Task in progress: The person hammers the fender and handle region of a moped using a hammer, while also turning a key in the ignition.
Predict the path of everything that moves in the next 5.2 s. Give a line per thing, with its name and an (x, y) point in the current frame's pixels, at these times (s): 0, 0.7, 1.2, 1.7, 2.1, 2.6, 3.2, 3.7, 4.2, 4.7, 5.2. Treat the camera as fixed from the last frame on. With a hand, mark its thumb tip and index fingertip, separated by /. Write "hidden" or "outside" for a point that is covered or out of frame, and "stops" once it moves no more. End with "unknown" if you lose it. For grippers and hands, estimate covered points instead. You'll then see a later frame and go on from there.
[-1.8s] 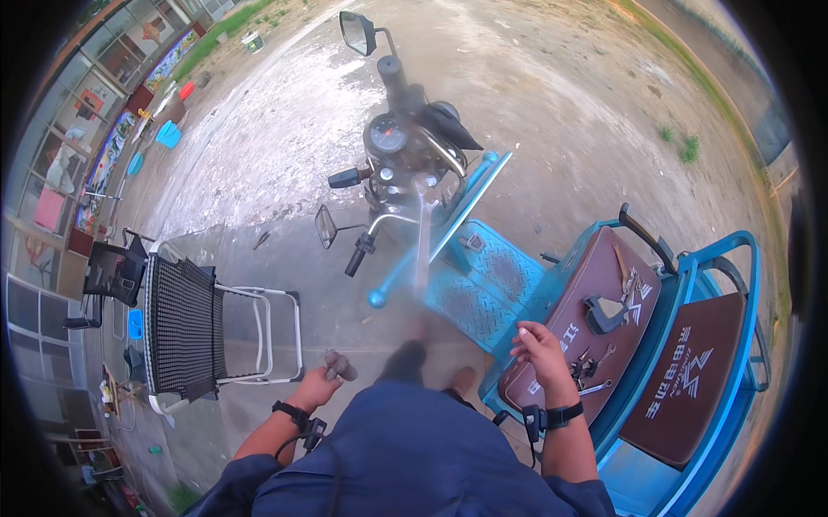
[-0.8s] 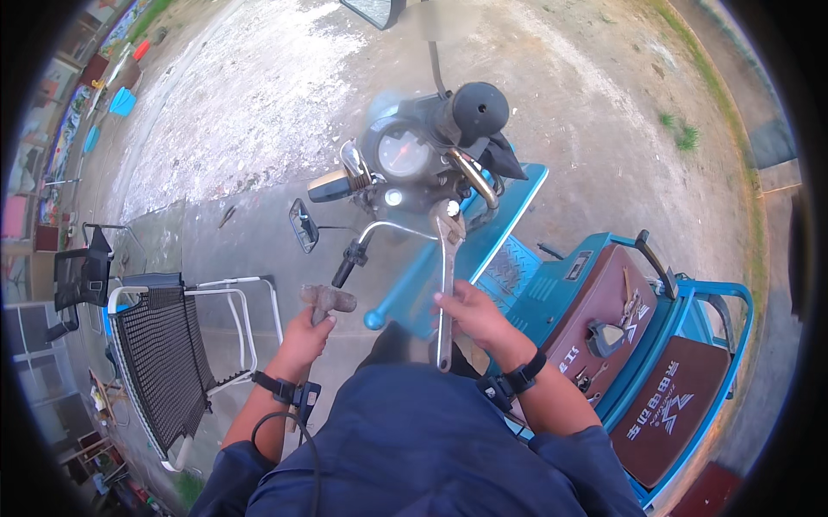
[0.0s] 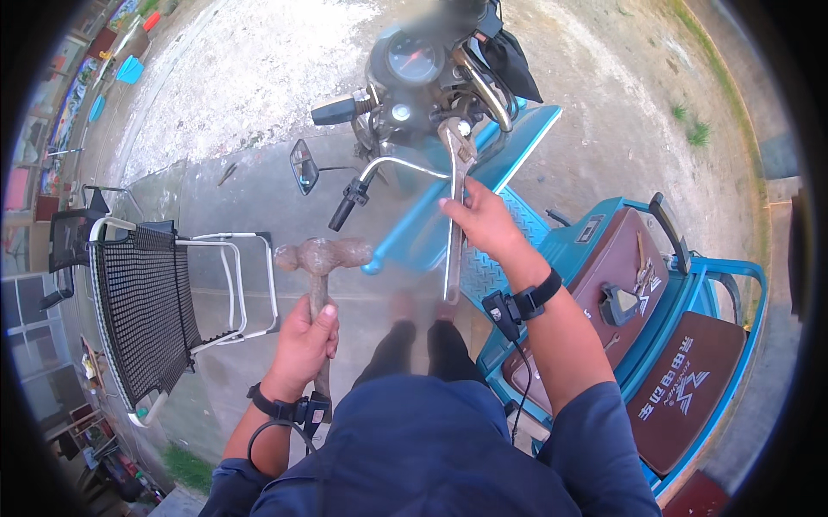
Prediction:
ball-peen hammer: (318, 274) (351, 294) (340, 307) (392, 314) (393, 316) (395, 321) (316, 318) (385, 319) (409, 322) (419, 325) (420, 326)
left hand: (330, 306)/(333, 312) (365, 322)/(369, 329) (371, 336)/(372, 342) (385, 345)/(379, 351) (387, 343)/(381, 354) (403, 352)/(400, 362) (344, 338)/(349, 349) (404, 345)/(397, 354) (406, 342)/(402, 352) (422, 353)/(412, 361) (423, 351)/(415, 357)

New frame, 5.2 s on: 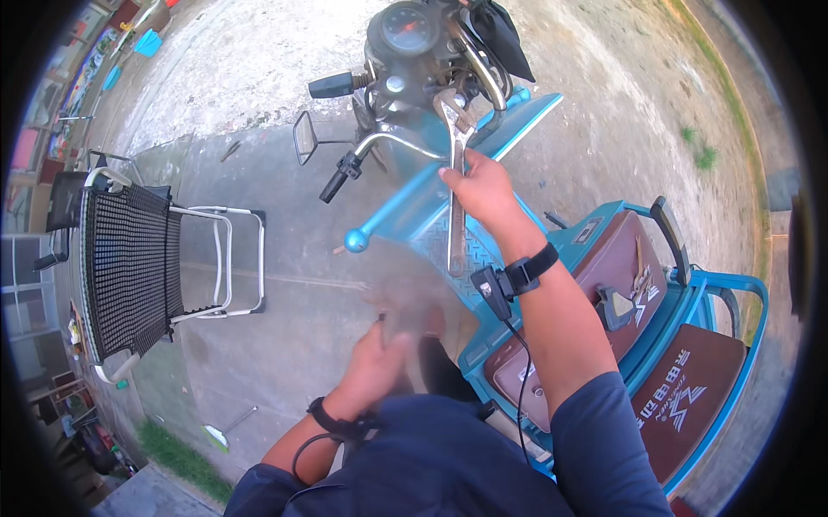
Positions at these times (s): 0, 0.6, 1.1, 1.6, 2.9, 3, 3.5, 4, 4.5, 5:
ball-peen hammer: (399, 305) (403, 297) (379, 306) (377, 309) (360, 308) (363, 307) (366, 303) (347, 299) (382, 291) (360, 301)
large adjustable wrench: (457, 178) (453, 179) (463, 180) (488, 171) (438, 182) (443, 178) (445, 182) (444, 183) (450, 183) (454, 184)
left hand: (399, 331)/(391, 339) (411, 327)/(401, 328) (388, 334)/(379, 346) (387, 338)/(377, 350) (371, 337)/(361, 349) (372, 336)/(362, 348) (376, 332)/(366, 344) (364, 327)/(362, 342) (377, 323)/(374, 337) (377, 331)/(376, 344)
right hand: (442, 174)/(456, 163) (445, 177)/(456, 167) (452, 202)/(458, 204) (483, 182)/(482, 198) (425, 199)/(422, 216) (427, 196)/(428, 210) (430, 200)/(428, 212) (429, 204)/(435, 211) (435, 200)/(443, 209) (440, 204)/(448, 213)

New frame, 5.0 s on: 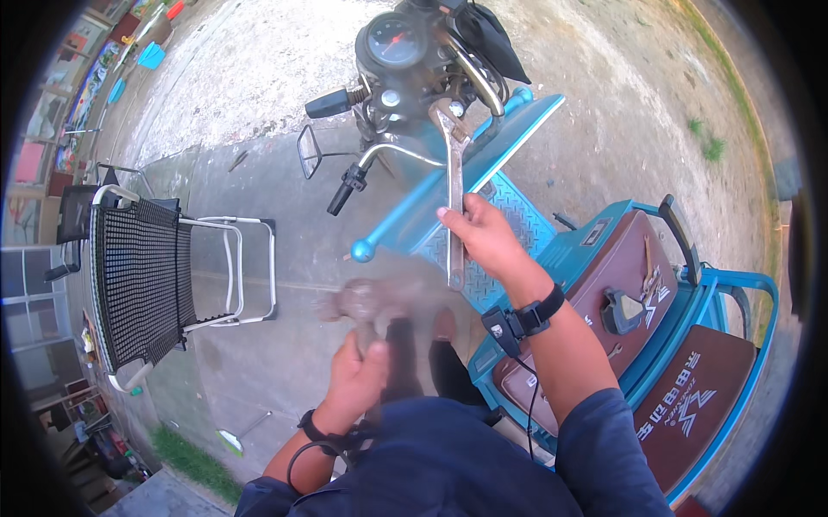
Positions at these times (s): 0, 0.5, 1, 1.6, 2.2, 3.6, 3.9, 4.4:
ball-peen hammer: (364, 313) (325, 320) (409, 319) (347, 318) (402, 312) (418, 315) (401, 312) (385, 300)
large adjustable wrench: (455, 191) (452, 192) (458, 189) (462, 194) (458, 192) (474, 192) (471, 189) (484, 184)
moped handlebar with speedometer: (409, 78) (409, 78) (409, 78) (409, 78) (409, 78) (409, 78) (398, 88) (389, 102)
left hand: (381, 342)/(381, 354) (359, 341)/(366, 354) (403, 348)/(397, 348) (368, 339)/(371, 350) (403, 341)/(400, 348) (429, 342)/(425, 338) (412, 336)/(409, 344) (404, 324)/(399, 336)
right hand: (442, 213)/(451, 220) (438, 215)/(447, 221) (442, 208)/(452, 212) (450, 217)/(458, 220) (449, 214)/(454, 219) (466, 218)/(470, 218) (469, 243)/(481, 225) (500, 245)/(505, 218)

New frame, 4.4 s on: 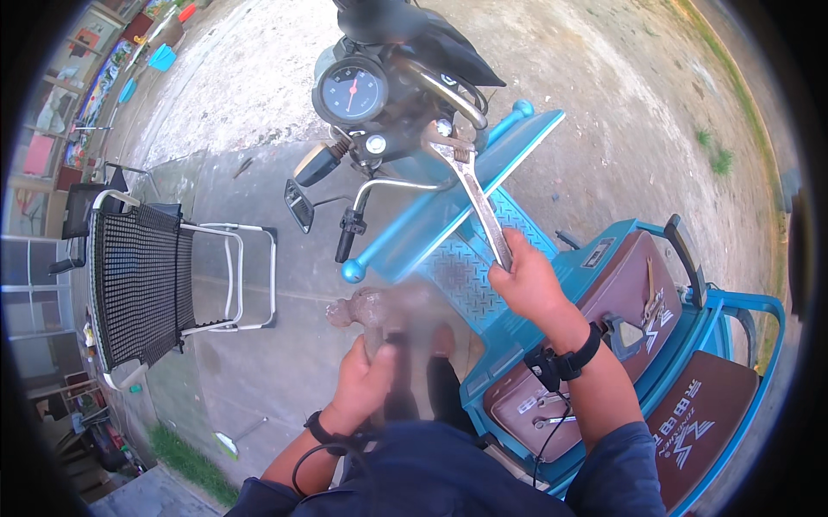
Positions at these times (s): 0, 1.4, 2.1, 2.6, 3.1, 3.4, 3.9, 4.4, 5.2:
ball-peen hammer: (371, 321) (426, 321) (441, 312) (437, 330) (401, 327) (372, 327) (349, 318) (342, 312) (315, 301)
large adjustable wrench: (480, 203) (500, 205) (511, 196) (491, 197) (494, 251) (461, 247) (415, 212) (409, 202) (418, 204)
left hand: (388, 346)/(384, 356) (448, 351)/(446, 340) (458, 346)/(447, 323) (455, 362)/(441, 334) (414, 360)/(400, 336) (387, 357)/(376, 339) (360, 344)/(352, 347) (355, 338)/(344, 342) (330, 329)/(330, 336)
right hand: (493, 268)/(501, 240) (515, 224)/(503, 241) (522, 238)/(530, 240) (509, 258)/(519, 248) (504, 322)/(488, 318) (450, 292)/(434, 287) (401, 239)/(382, 237) (390, 225)/(374, 229) (402, 202)/(412, 197)

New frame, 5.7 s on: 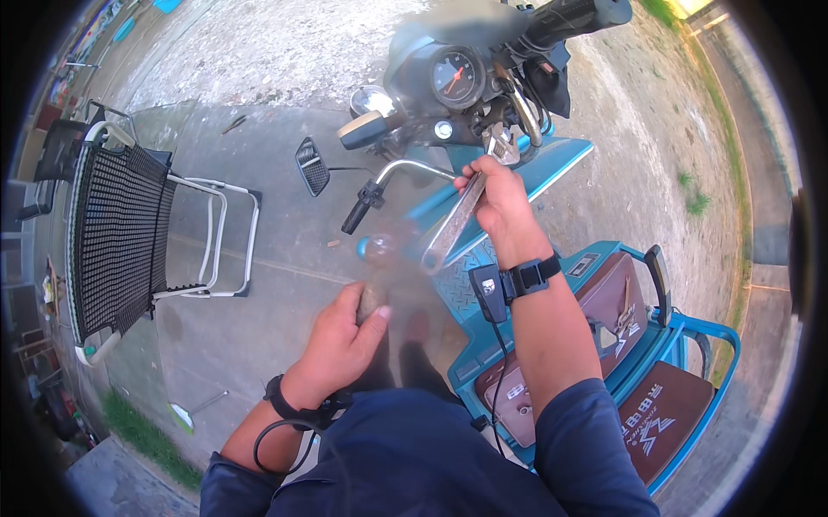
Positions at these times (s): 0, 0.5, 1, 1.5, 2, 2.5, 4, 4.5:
ball-peen hammer: (376, 269) (362, 249) (308, 222) (324, 214) (331, 230) (367, 264) (330, 267) (334, 264)
large adjustable wrench: (468, 198) (459, 197) (458, 201) (457, 202) (461, 206) (470, 207) (511, 247) (534, 224)
left hand: (376, 306)/(368, 284) (366, 316)/(361, 302) (328, 290)/(304, 244) (358, 295)/(334, 244) (355, 299)/(332, 255) (379, 323)/(360, 284) (341, 319)/(328, 288) (345, 316)/(331, 283)
right hand: (475, 161)/(472, 164) (472, 151)/(464, 157) (469, 156)/(468, 163) (468, 157)/(468, 161) (469, 161)/(472, 167) (473, 165)/(475, 170) (497, 266)/(493, 265) (537, 285)/(549, 259)

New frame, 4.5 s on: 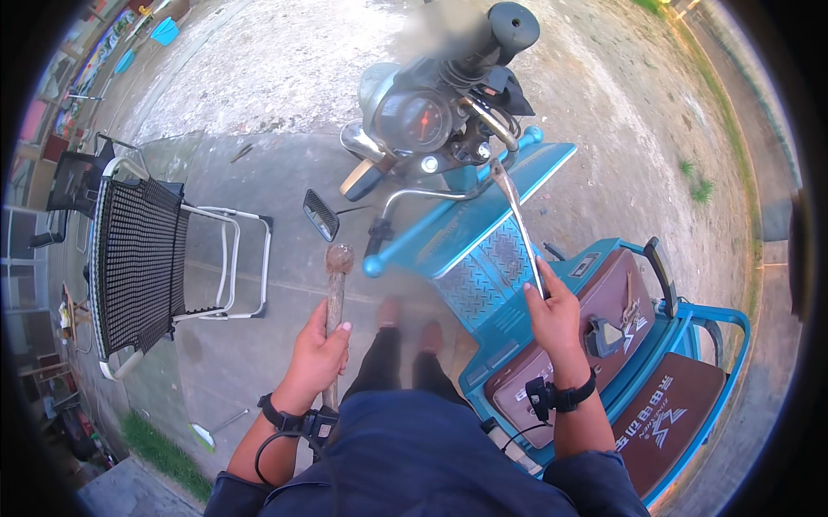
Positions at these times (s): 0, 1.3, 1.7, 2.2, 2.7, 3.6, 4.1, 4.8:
ball-peen hammer: (338, 280) (357, 278) (356, 273) (341, 271) (320, 266) (264, 156) (312, 89) (417, 52)
large adjustable wrench: (523, 230) (505, 210) (493, 216) (454, 191) (457, 192) (470, 203) (479, 220) (475, 221)
moped handlebar with speedometer: (439, 140) (440, 140) (441, 126) (462, 97) (467, 97) (452, 76) (465, 93) (466, 94)
left hand: (350, 326)/(337, 298) (364, 323)/(354, 296) (362, 319)/(354, 295) (349, 315)/(344, 295) (330, 308)/(326, 290) (275, 170)/(274, 161) (312, 105)/(313, 100) (420, 68)/(426, 63)
right hand: (530, 288)/(540, 261) (515, 258)/(523, 235) (502, 250)/(494, 244) (436, 211)/(432, 221) (436, 213)/(428, 220) (454, 232)/(443, 231) (452, 254)/(473, 258) (448, 259)/(468, 263)

